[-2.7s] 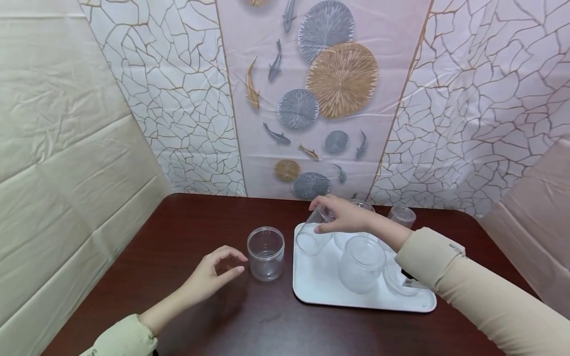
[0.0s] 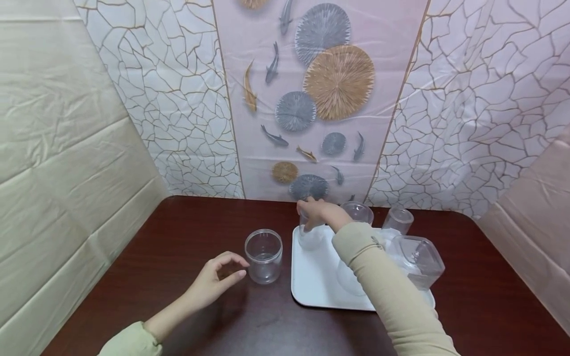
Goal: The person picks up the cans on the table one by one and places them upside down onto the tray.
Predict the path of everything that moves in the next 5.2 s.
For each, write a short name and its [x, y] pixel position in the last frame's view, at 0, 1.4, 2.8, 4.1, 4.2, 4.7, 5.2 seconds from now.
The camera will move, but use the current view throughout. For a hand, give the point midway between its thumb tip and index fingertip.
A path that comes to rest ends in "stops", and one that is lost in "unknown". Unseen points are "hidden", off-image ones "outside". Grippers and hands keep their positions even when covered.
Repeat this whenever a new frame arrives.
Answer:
left hand: [252, 268] [252, 265] [229, 240] [255, 220] [259, 222] [278, 236] [283, 259]
right hand: [307, 222] [309, 214] [344, 196] [380, 193] [381, 194] [373, 201] [367, 204]

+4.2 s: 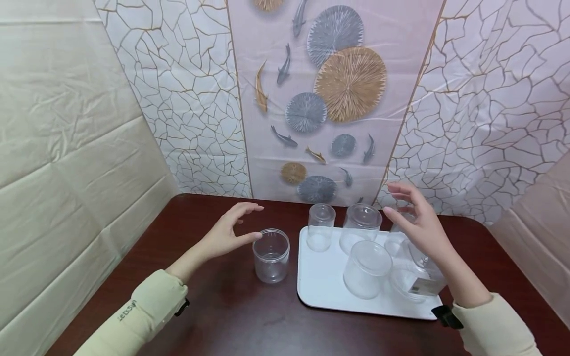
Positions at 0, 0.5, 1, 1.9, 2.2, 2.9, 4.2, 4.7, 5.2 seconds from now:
wide clear plastic can: [272, 256] [272, 256] [272, 256] [272, 258] [271, 258] [274, 250] [276, 222] [280, 217] [286, 211]
left hand: [268, 221] [286, 236] [290, 259] [295, 257] [292, 257] [287, 247] [280, 222] [280, 213] [281, 204]
right hand: [391, 197] [383, 204] [377, 207] [368, 211] [368, 211] [367, 210] [363, 209] [361, 208] [356, 206]

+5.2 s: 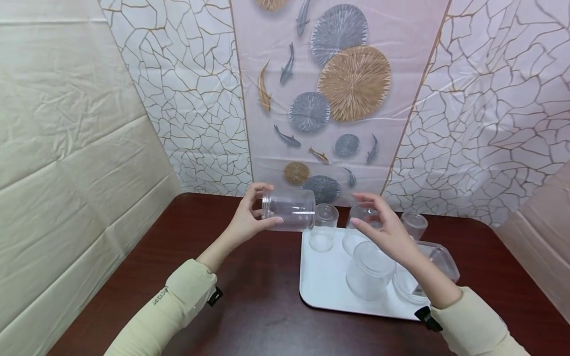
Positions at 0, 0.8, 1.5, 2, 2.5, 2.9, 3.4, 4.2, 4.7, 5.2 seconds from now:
wide clear plastic can: [289, 211] [303, 208] [314, 213] [315, 215] [318, 217] [317, 220] [315, 229] [312, 243] [315, 252] [319, 254]
left hand: [283, 204] [296, 201] [304, 205] [303, 206] [294, 207] [280, 202] [269, 205] [246, 217] [239, 228] [243, 246]
right hand: [359, 207] [345, 197] [339, 198] [339, 199] [343, 201] [343, 203] [335, 211] [324, 227] [317, 241] [318, 243]

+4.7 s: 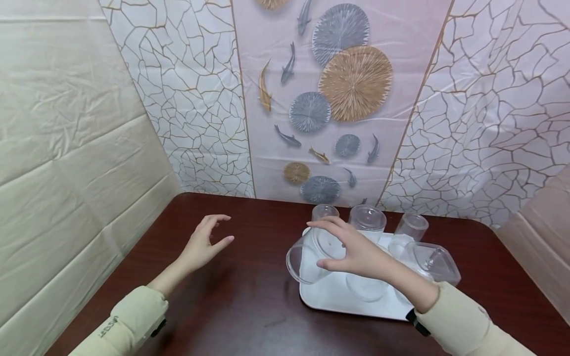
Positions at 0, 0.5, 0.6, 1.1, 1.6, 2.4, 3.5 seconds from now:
wide clear plastic can: [315, 253] [319, 255] [319, 255] [322, 259] [323, 265] stops
left hand: [239, 228] [243, 247] [242, 252] stops
right hand: [318, 242] [318, 244] [319, 245] [320, 249] [322, 253] [321, 257] [325, 253]

